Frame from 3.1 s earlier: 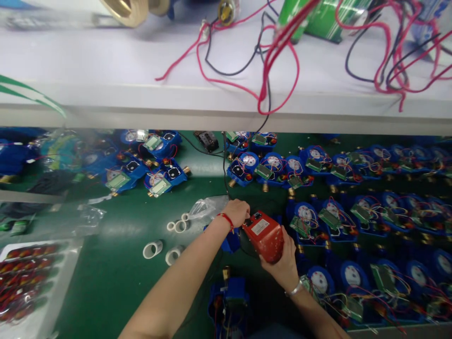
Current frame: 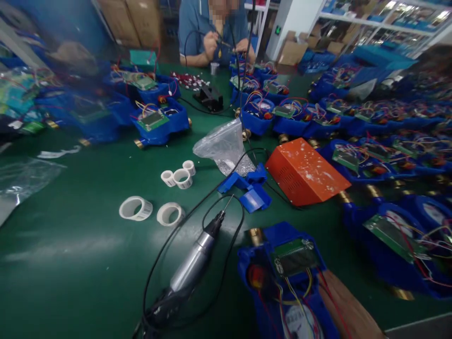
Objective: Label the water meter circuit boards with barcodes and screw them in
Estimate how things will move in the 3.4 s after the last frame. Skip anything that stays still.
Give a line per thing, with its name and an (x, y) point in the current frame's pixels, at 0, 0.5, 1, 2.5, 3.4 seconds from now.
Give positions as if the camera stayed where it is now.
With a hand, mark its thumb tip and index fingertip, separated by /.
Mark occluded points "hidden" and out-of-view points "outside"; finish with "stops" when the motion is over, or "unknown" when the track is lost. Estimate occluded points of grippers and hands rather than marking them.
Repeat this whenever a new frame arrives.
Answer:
black and silver electric screwdriver: (188, 270) (188, 270) (188, 270) (184, 267) outside
blue water meter with circuit board: (290, 290) (290, 290) (290, 290) (305, 327) outside
right hand: (319, 331)/(318, 286) (309, 309)/(302, 274) (316, 313)/(302, 273) (310, 283)/(304, 221) outside

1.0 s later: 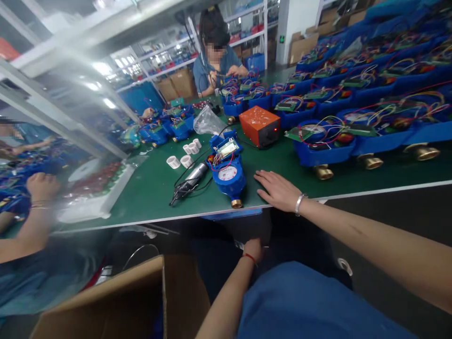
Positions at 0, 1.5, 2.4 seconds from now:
black and silver electric screwdriver: (193, 178) (191, 177) (149, 160)
right hand: (257, 191)/(254, 177) (230, 154)/(227, 132) (164, 169)/(152, 156)

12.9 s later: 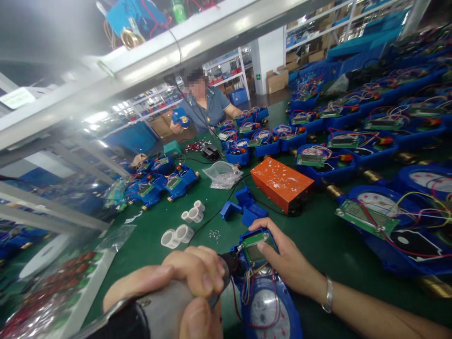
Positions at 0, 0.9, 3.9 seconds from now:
black and silver electric screwdriver: hidden (80, 308) (153, 309)
right hand: (261, 241)/(253, 231) (256, 244)/(249, 223) (261, 246)/(258, 216)

